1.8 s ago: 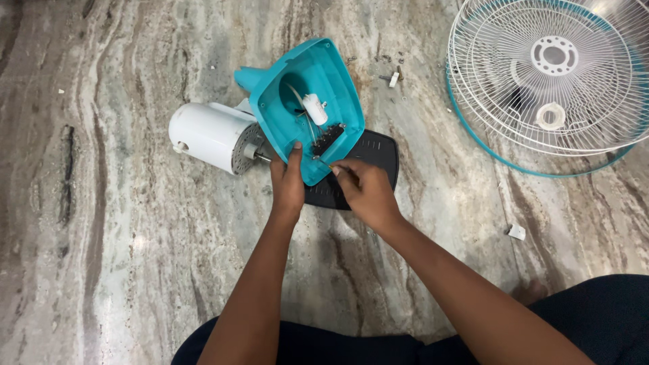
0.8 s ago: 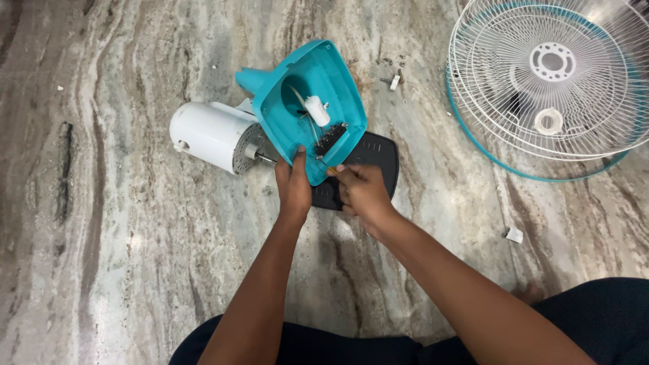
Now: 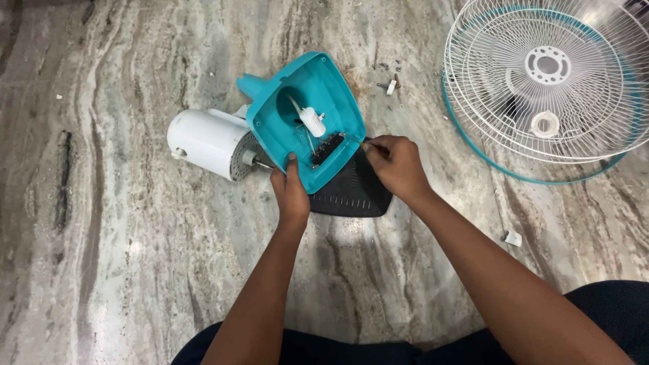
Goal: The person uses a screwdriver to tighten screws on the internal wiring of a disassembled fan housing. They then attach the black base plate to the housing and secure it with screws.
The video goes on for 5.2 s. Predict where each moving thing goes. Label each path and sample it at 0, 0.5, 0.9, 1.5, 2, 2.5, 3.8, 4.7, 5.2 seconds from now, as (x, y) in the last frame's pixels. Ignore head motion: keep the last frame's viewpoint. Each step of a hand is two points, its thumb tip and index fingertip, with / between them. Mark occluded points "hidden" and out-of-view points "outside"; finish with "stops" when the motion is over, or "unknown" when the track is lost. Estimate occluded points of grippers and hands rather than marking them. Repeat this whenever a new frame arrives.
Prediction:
teal fan base housing: (305, 121) (306, 120) (306, 121) (305, 121) (303, 121) (280, 124) (322, 159) (319, 118) (330, 104)
black base plate: (353, 188) (353, 188) (353, 188) (353, 188) (353, 188) (361, 205) hidden hidden (373, 55)
yellow-handled screwdriver: (364, 143) (361, 143) (361, 143) (357, 145) (355, 146) (402, 170) (393, 157) (417, 109) (465, 124)
left hand: (293, 154)/(300, 151) (292, 154)/(300, 151) (292, 154)/(301, 150) (299, 164)/(304, 158) (297, 162)/(303, 162) (262, 163)/(248, 151) (308, 187)/(285, 172) (307, 158)/(275, 137) (354, 166)/(349, 146)
right hand: (368, 149)/(368, 146) (366, 146)/(366, 146) (367, 147)/(367, 146) (362, 146)/(362, 153) (361, 142)/(354, 155) (391, 178)/(400, 174) (387, 182)/(385, 179) (392, 117)/(396, 90) (430, 131)/(450, 95)

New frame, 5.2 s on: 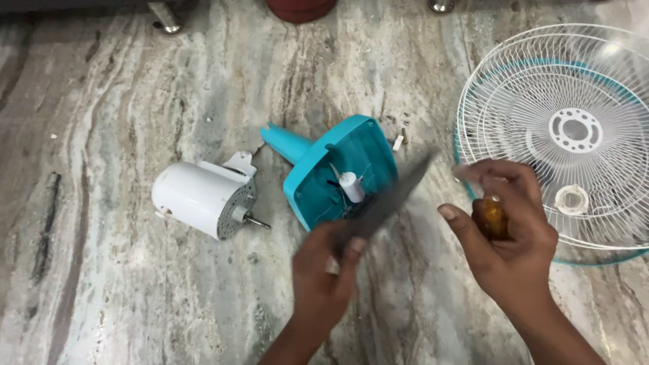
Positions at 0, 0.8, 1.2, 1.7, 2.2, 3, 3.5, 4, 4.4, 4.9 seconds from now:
teal fan base housing: (337, 170) (337, 170) (316, 147) (316, 151) (316, 150) (329, 170) (322, 157) (339, 181) (313, 174) (281, 168)
black base plate: (383, 205) (353, 195) (358, 190) (362, 193) (361, 193) (365, 200) (354, 204) (406, 172) (389, 162) (367, 176)
yellow-handled screwdriver: (491, 211) (437, 205) (433, 202) (437, 202) (433, 203) (430, 206) (428, 203) (451, 192) (454, 191) (471, 187)
left hand: (360, 242)/(356, 218) (260, 208)/(258, 198) (341, 218)/(292, 166) (342, 220)/(291, 164) (339, 214)/(294, 165) (350, 223)/(305, 177) (341, 221)/(321, 198) (329, 221)/(312, 178) (314, 215)/(307, 188) (319, 242)/(326, 206)
right hand: (448, 211)/(474, 177) (418, 212)/(415, 208) (415, 210)/(408, 204) (419, 208)/(415, 201) (416, 210)/(413, 202) (406, 212)/(410, 207) (411, 209)/(412, 213) (438, 190)/(439, 199) (436, 190)/(428, 194) (446, 185)/(438, 182)

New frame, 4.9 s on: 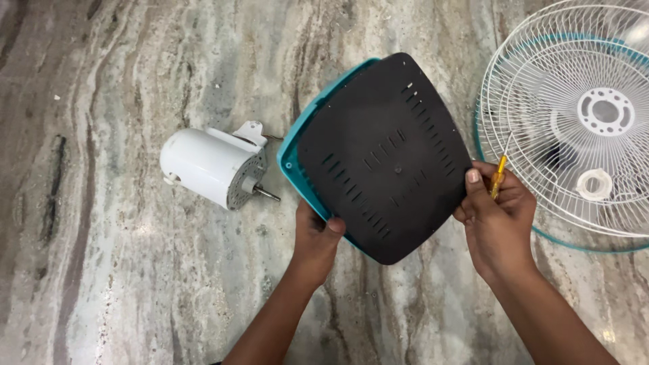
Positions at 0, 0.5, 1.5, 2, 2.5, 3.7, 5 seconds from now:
teal fan base housing: (294, 147) (305, 127) (314, 129) (313, 136) (309, 137) (317, 139) (347, 165)
black base plate: (385, 159) (383, 166) (388, 167) (391, 170) (388, 168) (378, 185) (382, 210)
yellow-handled screwdriver: (499, 174) (496, 178) (486, 176) (485, 179) (487, 178) (464, 175) (458, 187)
left hand: (332, 226)/(339, 189) (352, 215)/(338, 174) (369, 221)/(325, 174) (370, 221)/(325, 166) (360, 217)/(323, 168) (362, 217)/(324, 173) (361, 218)/(341, 171)
right hand: (471, 172)/(462, 168) (469, 174)/(462, 172) (466, 175)/(453, 175) (464, 179)/(456, 188) (468, 178)/(461, 184) (454, 183)/(446, 166) (431, 200)/(434, 187)

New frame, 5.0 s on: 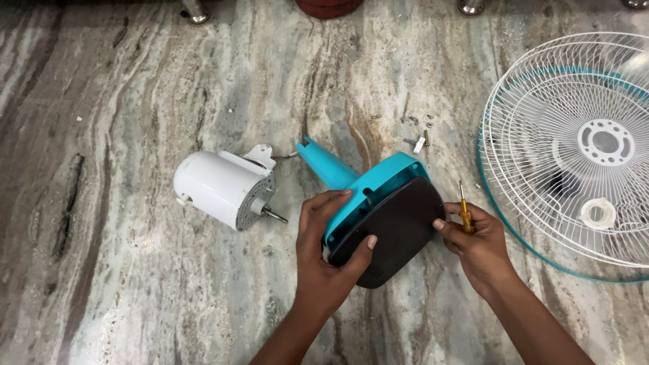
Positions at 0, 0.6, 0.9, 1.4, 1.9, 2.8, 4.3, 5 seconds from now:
teal fan base housing: (357, 189) (356, 188) (356, 187) (356, 186) (350, 182) (239, 199) (324, 152) (323, 155)
black base plate: (390, 232) (389, 229) (386, 228) (384, 227) (375, 227) (335, 202) (355, 215) (361, 216)
yellow-handled screwdriver: (464, 211) (464, 213) (465, 211) (462, 213) (433, 225) (458, 214) (432, 242) (437, 244)
left hand: (370, 239)/(351, 193) (370, 236)/(350, 198) (366, 227)/(349, 198) (362, 222)/(350, 197) (347, 216)/(336, 192) (257, 187)/(253, 168) (291, 189)/(274, 161) (296, 187)/(290, 163)
right hand: (438, 223)/(441, 211) (440, 220)/(441, 212) (441, 221)/(441, 215) (434, 222)/(435, 215) (427, 220)/(421, 235) (432, 227)/(433, 214) (405, 251)/(405, 234) (409, 252)/(406, 234)

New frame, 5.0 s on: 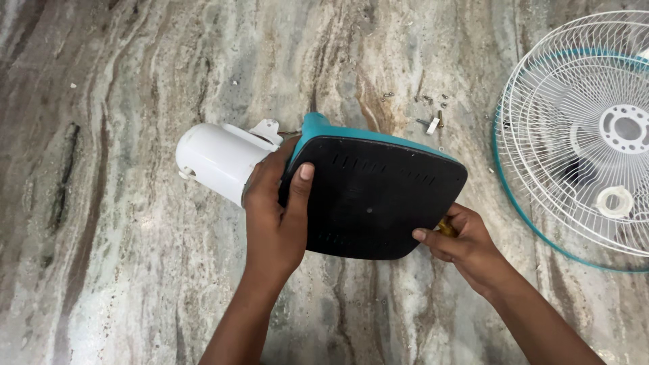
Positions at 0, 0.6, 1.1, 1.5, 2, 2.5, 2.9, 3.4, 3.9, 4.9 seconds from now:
teal fan base housing: (333, 131) (341, 165) (342, 174) stops
black base plate: (371, 197) (374, 213) (375, 219) stops
yellow-handled screwdriver: (446, 227) (438, 229) (434, 230) stops
left hand: (306, 163)/(300, 137) (319, 182)/(314, 170) (330, 194)/(318, 180) stops

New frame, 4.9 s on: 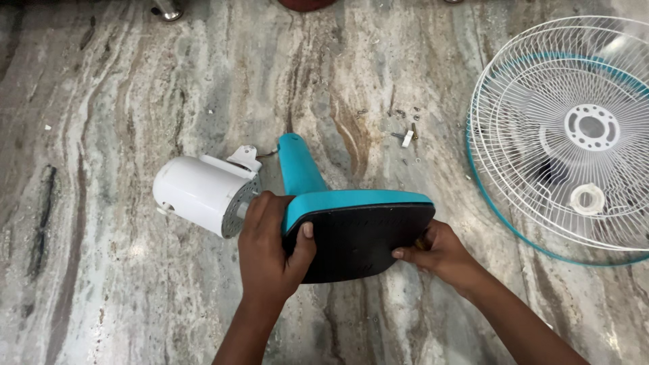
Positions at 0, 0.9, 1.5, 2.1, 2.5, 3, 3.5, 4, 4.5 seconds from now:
teal fan base housing: (321, 197) (323, 198) (324, 195) (318, 203) (316, 199) (315, 195) (313, 194) (308, 195) (326, 168)
black base plate: (356, 241) (359, 242) (360, 240) (359, 253) (359, 250) (358, 246) (357, 245) (362, 251) (371, 226)
yellow-handled screwdriver: (420, 243) (422, 244) (424, 242) (425, 165) (412, 166) (415, 174) (447, 184) (488, 196) (500, 183)
left hand: (309, 222)/(297, 208) (337, 228)/(294, 207) (337, 229)/(297, 204) (337, 232)/(296, 207) (340, 230)/(298, 204) (341, 225)/(297, 203) (342, 226)/(296, 201) (342, 224)/(299, 206) (319, 206)/(298, 208)
right hand: (394, 254)/(395, 240) (396, 255)/(395, 234) (396, 253)/(396, 229) (419, 177)/(418, 161) (419, 179)/(414, 170) (415, 185)/(417, 175) (414, 190)/(405, 179) (468, 195)/(460, 197) (474, 177)/(466, 190)

